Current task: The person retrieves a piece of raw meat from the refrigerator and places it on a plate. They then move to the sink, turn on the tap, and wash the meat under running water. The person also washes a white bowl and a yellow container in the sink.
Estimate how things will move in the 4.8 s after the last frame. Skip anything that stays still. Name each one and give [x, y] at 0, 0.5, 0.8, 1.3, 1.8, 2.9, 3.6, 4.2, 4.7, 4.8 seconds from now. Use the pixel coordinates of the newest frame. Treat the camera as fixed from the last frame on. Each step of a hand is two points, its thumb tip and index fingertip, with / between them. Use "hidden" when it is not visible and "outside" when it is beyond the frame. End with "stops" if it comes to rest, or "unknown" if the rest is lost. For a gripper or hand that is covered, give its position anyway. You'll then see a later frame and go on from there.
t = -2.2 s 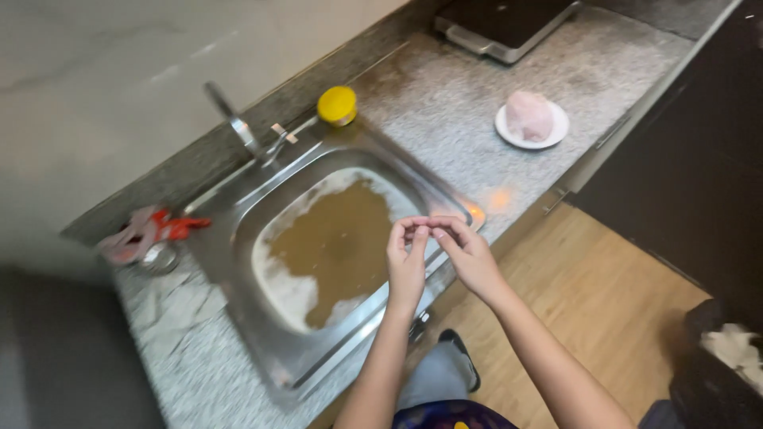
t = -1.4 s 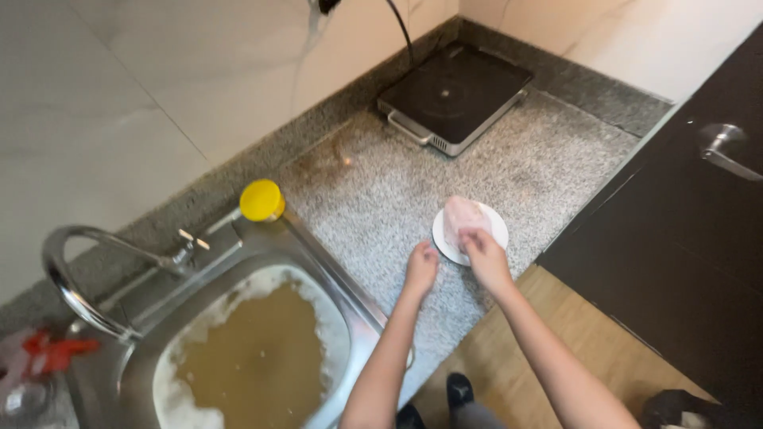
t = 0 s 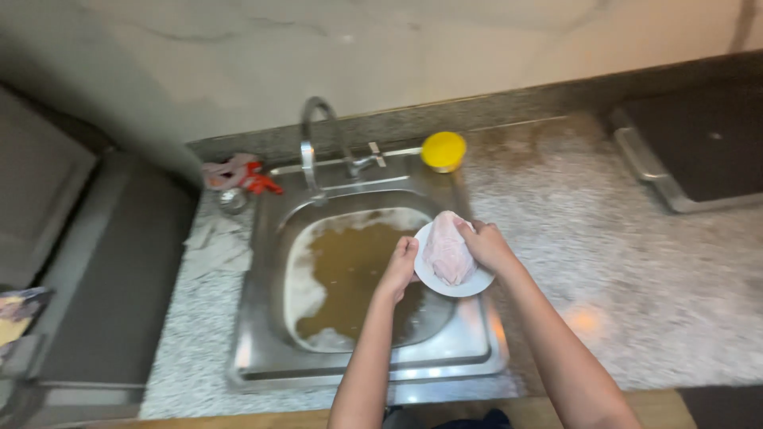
piece of raw meat: [448, 249] [351, 233] [344, 228] [340, 221] [340, 222] [314, 203] [352, 225] [330, 233] [353, 234] [359, 231]
small white plate: [453, 260] [357, 239] [350, 234] [344, 229] [346, 229] [339, 219] [356, 232] [336, 241] [357, 240] [362, 238]
chrome tap handle: [376, 155] [376, 155] [396, 155] [396, 150] [392, 149] [354, 150] stops
left hand: [414, 240]/[420, 245] [333, 234]/[337, 225] [332, 230]/[340, 221] [330, 225]/[341, 218] [331, 225]/[341, 219] [326, 225]/[331, 214] [349, 229]/[357, 224] [323, 239]/[339, 237] [351, 230]/[364, 230] [355, 231]/[368, 230]
right hand: [459, 221]/[471, 222] [378, 179]/[396, 167] [398, 154]/[403, 156] [392, 150]/[393, 143] [389, 147]/[391, 141] [320, 219]/[323, 189] [371, 212]/[387, 193] [346, 216]/[366, 211] [376, 213]/[394, 218] [376, 211]/[395, 214]

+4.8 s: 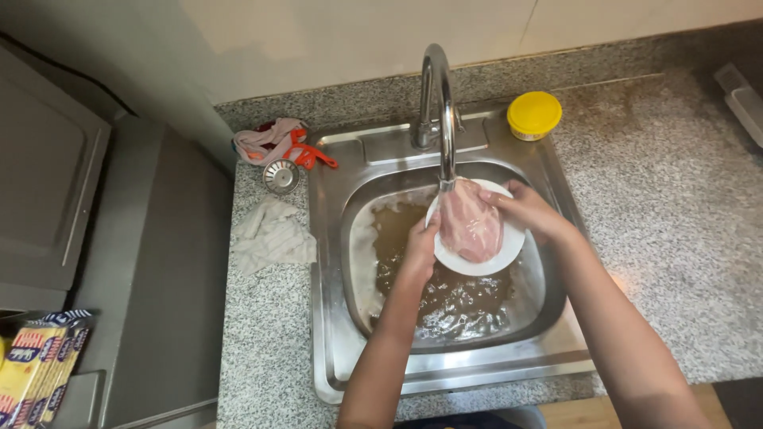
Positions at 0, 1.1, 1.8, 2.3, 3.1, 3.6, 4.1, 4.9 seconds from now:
piece of raw meat: [470, 222] [441, 222] [423, 202] [430, 213] [455, 210] [450, 216] [427, 192] [452, 222]
small white plate: [476, 230] [451, 231] [436, 230] [441, 224] [452, 219] [438, 223] [442, 218] [456, 230]
chrome tap handle: [459, 119] [459, 119] [459, 119] [459, 119] [459, 119] [459, 119] [459, 119] [479, 122]
left hand: [436, 215]/[445, 213] [422, 219]/[428, 215] [410, 224]/[418, 218] [403, 217]/[410, 208] [436, 210]/[433, 187] [424, 230]/[427, 195] [413, 226]/[413, 209] [418, 231]/[421, 211]
right hand: [485, 195]/[490, 196] [444, 196]/[456, 179] [420, 232]/[436, 191] [422, 200]/[449, 172] [465, 175]/[443, 188] [472, 181]/[465, 185] [419, 212]/[417, 180] [473, 125]/[481, 126]

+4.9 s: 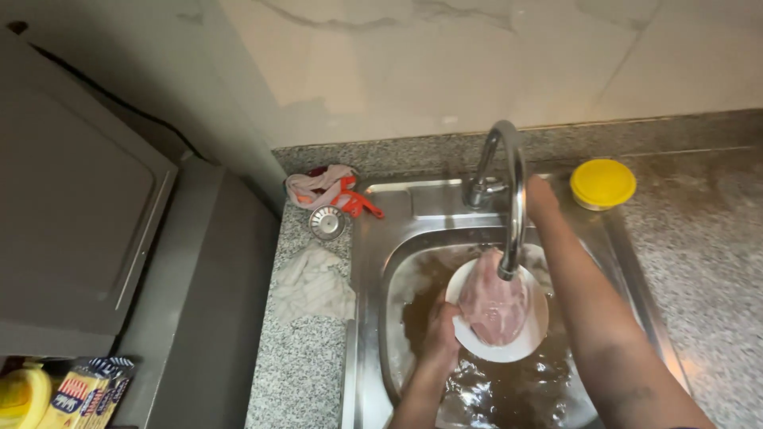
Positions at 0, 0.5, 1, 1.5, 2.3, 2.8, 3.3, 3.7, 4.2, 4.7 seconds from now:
piece of raw meat: [494, 300] [479, 297] [485, 308] [467, 322] [470, 334] [482, 341] [534, 332] [602, 338] [718, 353] [717, 348]
small white plate: [497, 310] [481, 308] [496, 316] [483, 329] [487, 339] [499, 346] [541, 341] [601, 351] [715, 364] [712, 359]
chrome tap handle: [528, 186] [510, 191] stops
left hand: [455, 306]/[460, 281] [439, 307]/[441, 287] [451, 315]/[472, 294] [446, 321]/[470, 313] [452, 328]/[473, 318] [465, 328]/[488, 316] [491, 335]/[513, 324] [548, 329]/[556, 315] [668, 336]/[671, 323] [673, 330]/[682, 324]
right hand: [520, 187]/[528, 187] [509, 217]/[507, 204] [493, 316]/[506, 281] [460, 353]/[480, 301] [464, 354]/[485, 306] [473, 363]/[499, 317] [552, 331]/[565, 310] [648, 335]/[634, 326] outside/[758, 363] [762, 347]/[751, 359]

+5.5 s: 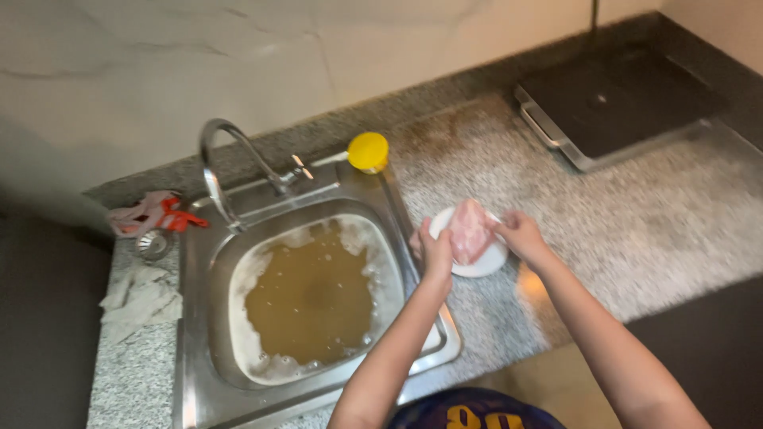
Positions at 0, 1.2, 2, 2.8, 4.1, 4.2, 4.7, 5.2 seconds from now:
kitchen drawer with metal handle: hidden [673, 318] [661, 319] [682, 323] [719, 364] [716, 365] stops
left hand: [449, 233]/[426, 224] [625, 334]/[627, 324] [635, 333]/[634, 315] [650, 342]/[660, 336] [714, 413]/[696, 406] [711, 412]/[697, 405] [688, 402]/[672, 399] [698, 416]/[670, 407]
right hand: [492, 225]/[500, 219] [635, 333]/[643, 325] [656, 328]/[652, 321] [658, 337]/[662, 338] [722, 396]/[717, 396] [721, 397]/[716, 397] [697, 402]/[700, 404] [690, 397]/[695, 401]

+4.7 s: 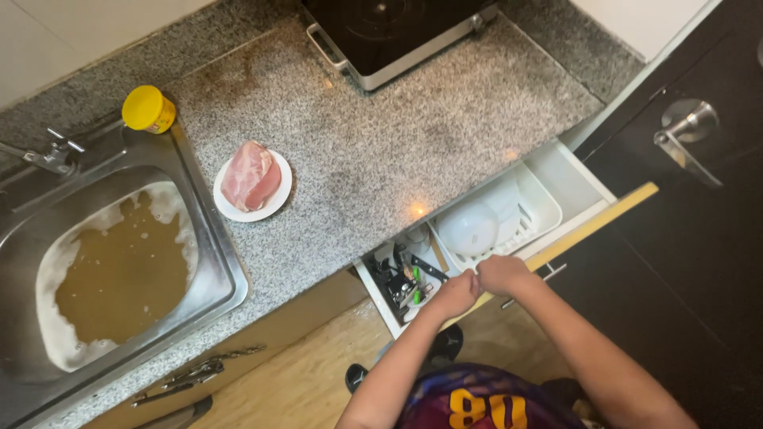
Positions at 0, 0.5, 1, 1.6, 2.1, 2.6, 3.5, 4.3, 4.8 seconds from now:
kitchen drawer with metal handle: [491, 245] [498, 244] [501, 240] [501, 240] [501, 240] [501, 240] [501, 231] [500, 229] [480, 197]
white bowl: [467, 228] [467, 228] [467, 228] [472, 206] [472, 203] [453, 223] [365, 208] [403, 211] [390, 198]
left hand: [479, 279]/[473, 280] [487, 288]/[472, 286] [474, 251]/[466, 251] [483, 231]/[457, 219] [476, 225]/[454, 220] [448, 241]/[432, 236] [359, 235]/[352, 204] [382, 231]/[381, 196] [378, 227]/[373, 196]
right hand: [484, 278]/[491, 278] [486, 274]/[493, 276] [481, 241]/[494, 223] [477, 232]/[507, 217] [480, 220]/[506, 216] [478, 255]/[501, 216] [498, 299]/[461, 229] [485, 272]/[454, 210] [455, 223]/[444, 207]

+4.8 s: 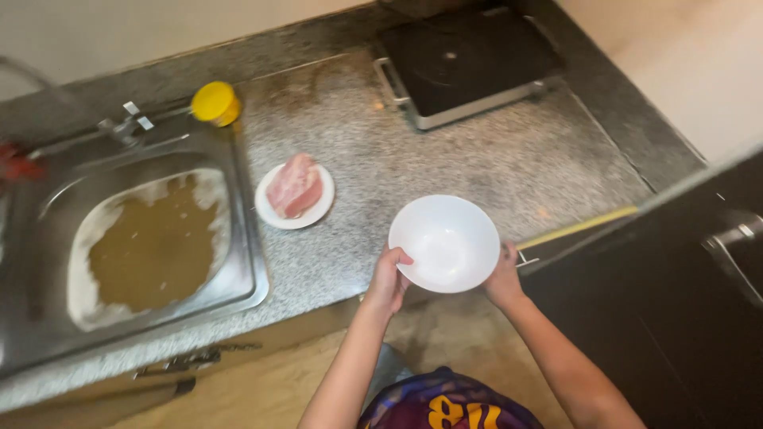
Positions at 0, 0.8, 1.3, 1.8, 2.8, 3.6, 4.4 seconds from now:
chrome tap handle: [137, 117] [137, 117] [137, 117] [137, 117] [197, 96] [142, 91] [142, 91]
white bowl: [444, 243] [233, 220] [153, 206] [180, 185] [123, 199] [105, 168] [129, 196]
left hand: [407, 258]/[408, 227] [219, 238]/[228, 205] [141, 213]/[151, 201] [173, 191]/[200, 192] [113, 207]/[145, 208] [112, 180]/[139, 178] [185, 207]/[202, 207]
right hand: [477, 272]/[470, 254] [317, 221]/[323, 194] [209, 182]/[207, 188] [220, 153]/[221, 166] [200, 103]/[199, 90] [135, 174]/[137, 135] [112, 174]/[97, 166]

